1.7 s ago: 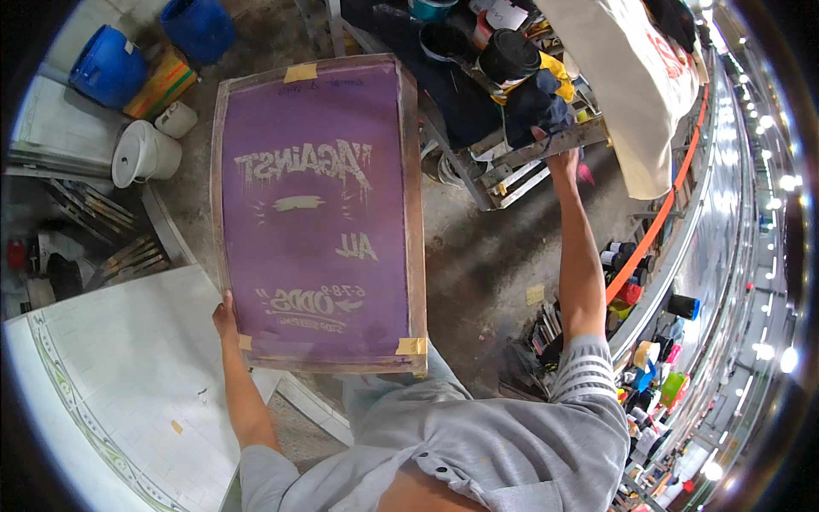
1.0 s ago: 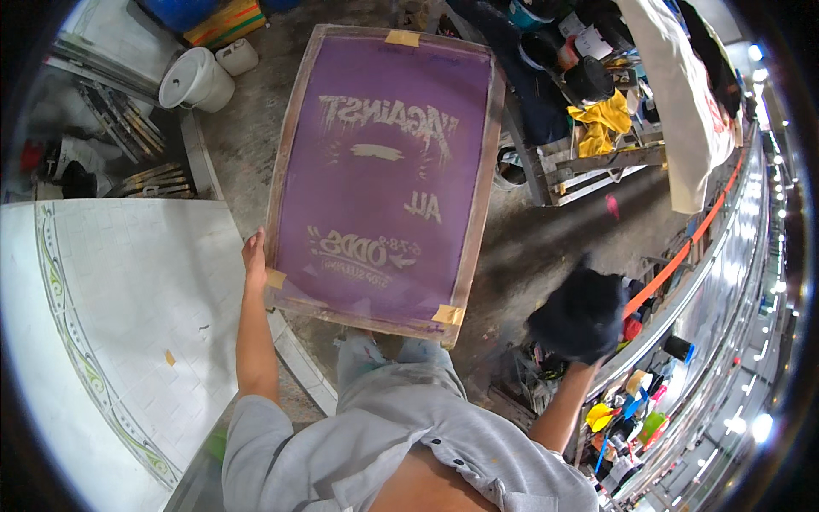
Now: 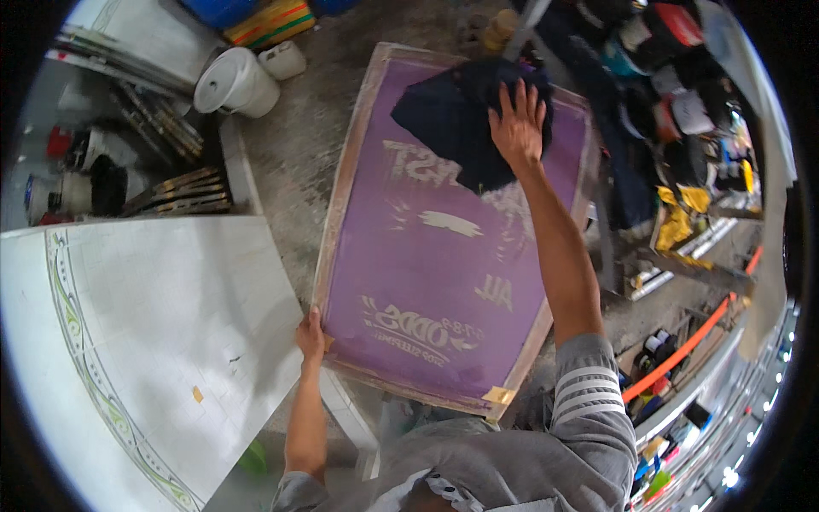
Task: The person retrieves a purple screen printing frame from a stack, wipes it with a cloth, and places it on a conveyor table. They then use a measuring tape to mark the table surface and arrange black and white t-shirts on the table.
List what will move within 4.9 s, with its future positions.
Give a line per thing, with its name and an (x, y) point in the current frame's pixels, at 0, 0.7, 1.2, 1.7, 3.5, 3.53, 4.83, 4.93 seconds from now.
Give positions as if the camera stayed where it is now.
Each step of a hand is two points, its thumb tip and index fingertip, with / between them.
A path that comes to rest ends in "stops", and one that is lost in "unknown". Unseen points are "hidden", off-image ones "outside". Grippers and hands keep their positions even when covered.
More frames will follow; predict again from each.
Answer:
purple screen printing frame: (450, 237) (454, 238) (455, 250) (449, 255) (454, 240) (454, 240) (341, 135) (340, 176)
dark navy cloth: (471, 118) (514, 176) (354, 352) (440, 282) (357, 358) (372, 356) (399, 350) (401, 364)
left hand: (317, 311)/(317, 312) (295, 320)/(296, 313) (285, 313)/(283, 303) (294, 298)/(302, 294) (314, 385)/(313, 386) (328, 394)/(324, 395) (380, 315)/(334, 244) (334, 308)/(306, 255)
right hand: (489, 112)/(503, 86) (520, 179)/(523, 154) (374, 365)/(357, 348) (441, 306)/(444, 283) (386, 378)/(366, 362) (401, 379)/(381, 362) (365, 384)/(386, 362) (358, 398)/(373, 375)

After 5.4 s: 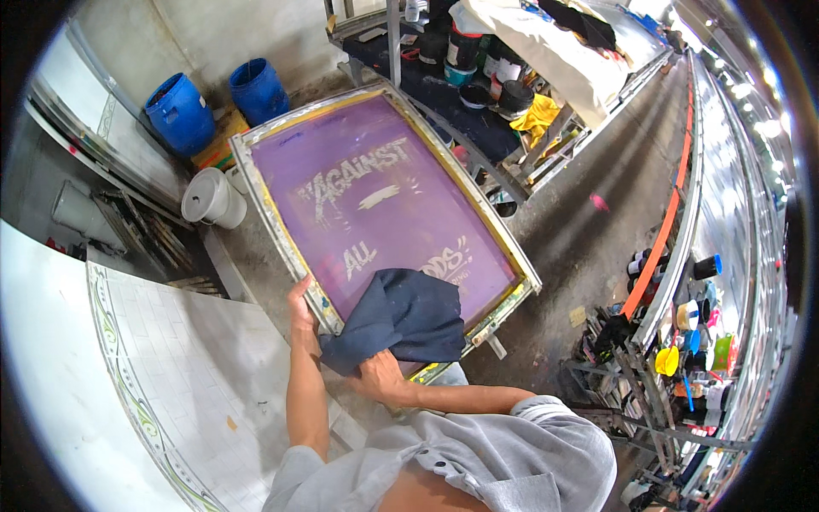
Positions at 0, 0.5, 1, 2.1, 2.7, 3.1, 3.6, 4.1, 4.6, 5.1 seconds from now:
purple screen printing frame: (381, 215) (414, 240) stops
dark navy cloth: (399, 320) (409, 334) (438, 284) (361, 161) (440, 186) (461, 237) (418, 289) (399, 169) (365, 190) (462, 300)
left hand: (307, 278)/(316, 272) (329, 285)/(341, 283) (328, 261)/(330, 268) (317, 269)/(311, 274) (314, 272)/(311, 280) (313, 268)/(315, 274) (318, 261)/(318, 271) (315, 266)/(317, 275) (310, 269)/(311, 279) (307, 310)/(312, 314)
right hand: (348, 377)/(354, 353) (363, 378)/(372, 375) (447, 318)/(449, 297) (358, 160)/(368, 156) (458, 187)/(450, 172) (482, 269)/(479, 247) (441, 303)/(442, 290) (380, 169)/(379, 159) (354, 195)/(349, 185) (465, 307)/(470, 294)

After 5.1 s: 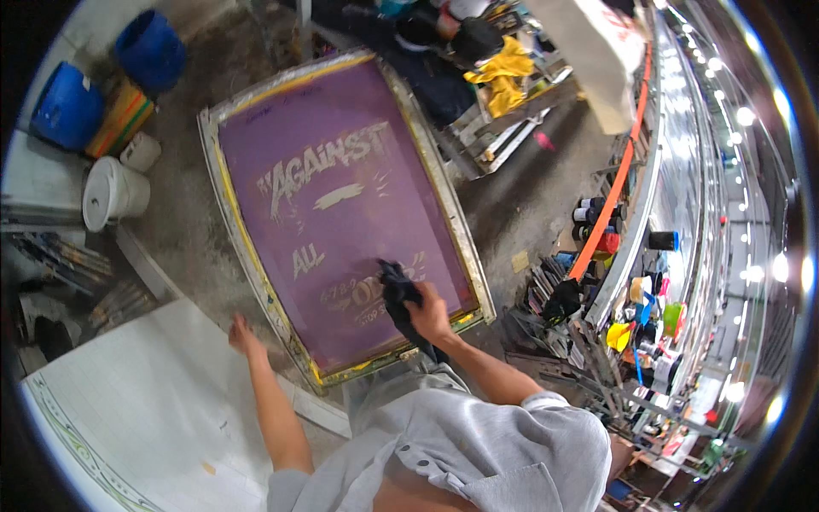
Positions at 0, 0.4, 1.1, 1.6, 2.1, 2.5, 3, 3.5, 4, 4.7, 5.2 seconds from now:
purple screen printing frame: (346, 218) (346, 218) (341, 243) (355, 259) (679, 103) (699, 109) (683, 85) (682, 85) (657, 33) outside outside
dark navy cloth: (407, 305) (545, 134) (560, 104) (560, 104) hidden hidden hidden hidden hidden hidden hidden
left hand: (234, 315)/(240, 316) (328, 422)/(334, 429) (239, 357)/(249, 347) (327, 403)/(334, 363) (633, 159)/(616, 123) (650, 61)/(642, 55) (640, 47)/(635, 48) (648, 50)/(646, 53) (628, 18)/(629, 24) (598, 4)/(593, 1) (600, 11)/(597, 9)
right hand: (410, 303)/(414, 287) (576, 145)/(569, 140) (450, 295)/(456, 289) (582, 284)/(571, 265) (670, 214)/(662, 212) (689, 192)/(684, 188) (687, 146)/(682, 143) (685, 134)/(680, 136) (672, 70)/(672, 72) outside outside

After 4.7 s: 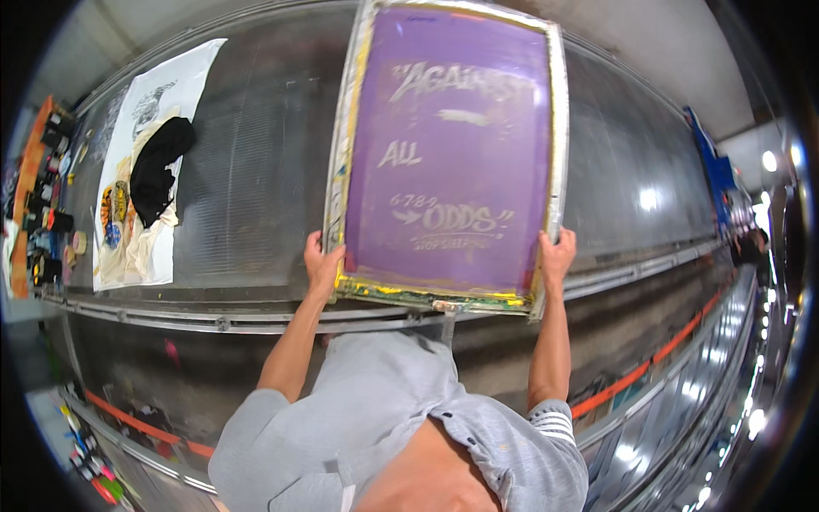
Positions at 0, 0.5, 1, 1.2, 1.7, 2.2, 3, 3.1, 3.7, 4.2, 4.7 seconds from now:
purple screen printing frame: (450, 151) (417, 161) (414, 162) (412, 165) (418, 151) stops
left hand: (342, 246)/(328, 231) (334, 270)/(318, 261) (333, 271)/(314, 259) (336, 273)/(311, 257) (387, 86)/(402, 90) (408, 73)/(414, 73) (417, 93)/(425, 94) (416, 94)/(424, 96) (414, 95)/(423, 98) (406, 90)/(418, 94) (381, 74)/(394, 77)
right hand: (544, 233)/(556, 227) (511, 220)/(520, 213) (509, 221)/(520, 211) (509, 221)/(522, 209) (492, 115)/(481, 119) (417, 74)/(407, 78) (427, 74)/(414, 85) (422, 74)/(410, 82) (418, 77)/(411, 85) (414, 87)/(409, 92) (407, 85)/(404, 94)

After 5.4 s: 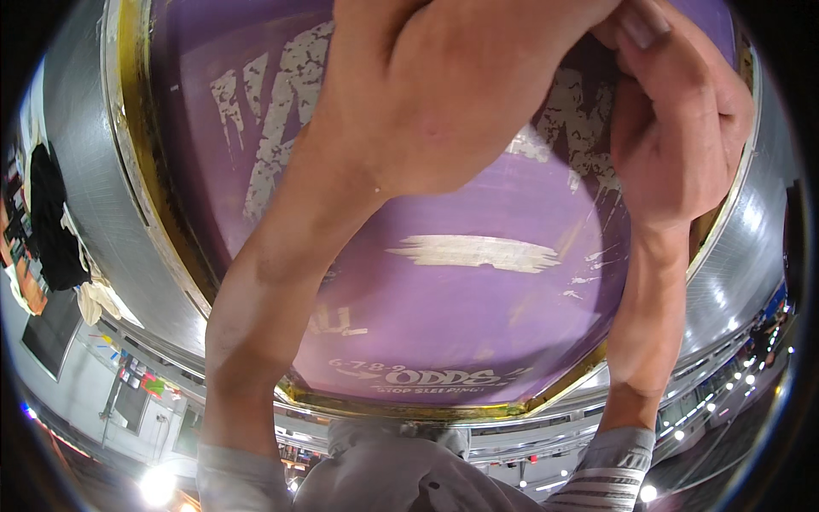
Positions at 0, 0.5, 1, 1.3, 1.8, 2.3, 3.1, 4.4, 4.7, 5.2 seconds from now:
purple screen printing frame: (461, 266) (461, 266) (461, 266) (461, 266) (461, 266) (461, 266) (444, 246) (404, 361) (450, 339) (516, 295)
left hand: outside/(568, 1) outside outside outside outside outside (257, 340)/(205, 328) (273, 425)/(286, 388) (282, 402)/(301, 354) (307, 374)/(326, 324)
right hand: (698, 24)/(598, 28) (661, 7)/outside (665, 2)/outside outside outside outside (571, 124)/(555, 78) (600, 357)/(585, 320) (609, 376)/(598, 337) (606, 371)/(604, 352)

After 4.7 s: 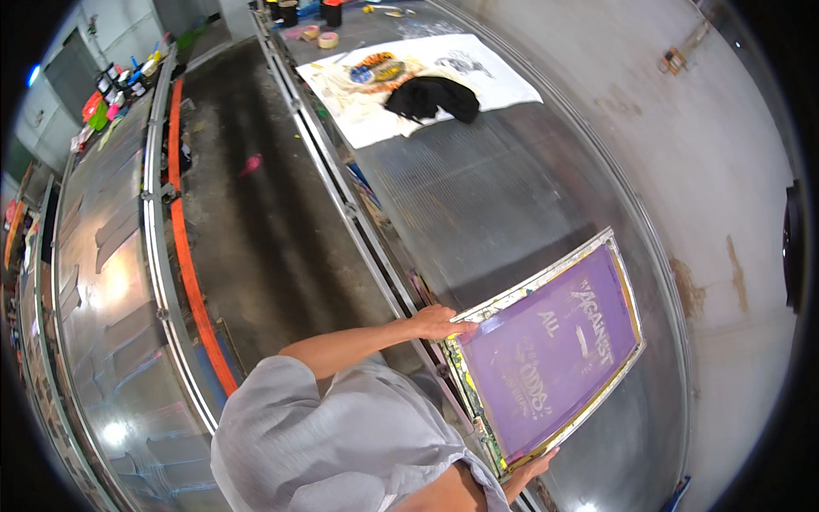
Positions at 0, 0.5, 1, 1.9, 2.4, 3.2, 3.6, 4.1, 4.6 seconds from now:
purple screen printing frame: (561, 348) (567, 356) (565, 366) (560, 320) stops
white and yellow measuring tape: (386, 10) (386, 10) (386, 10) (386, 10) (386, 10) (342, 13) (322, 23) (262, 108) (310, 179)
left hand: (474, 325)/(454, 328) (470, 334)/(453, 336) (447, 324)/(446, 326) (249, 153)/(255, 153) (265, 74)/(268, 77) (344, 23)/(344, 22) (322, 50)/(324, 52) (297, 75)/(300, 77) (381, 117)/(378, 124)
right hand: (559, 447)/(543, 444) (549, 457)/(538, 462) (556, 445)/(558, 460) (321, 121)/(330, 117) (272, 67)/(275, 62) (241, 176)/(244, 184) (287, 83)/(292, 90) (190, 194)/(197, 205) (234, 337)/(246, 354)

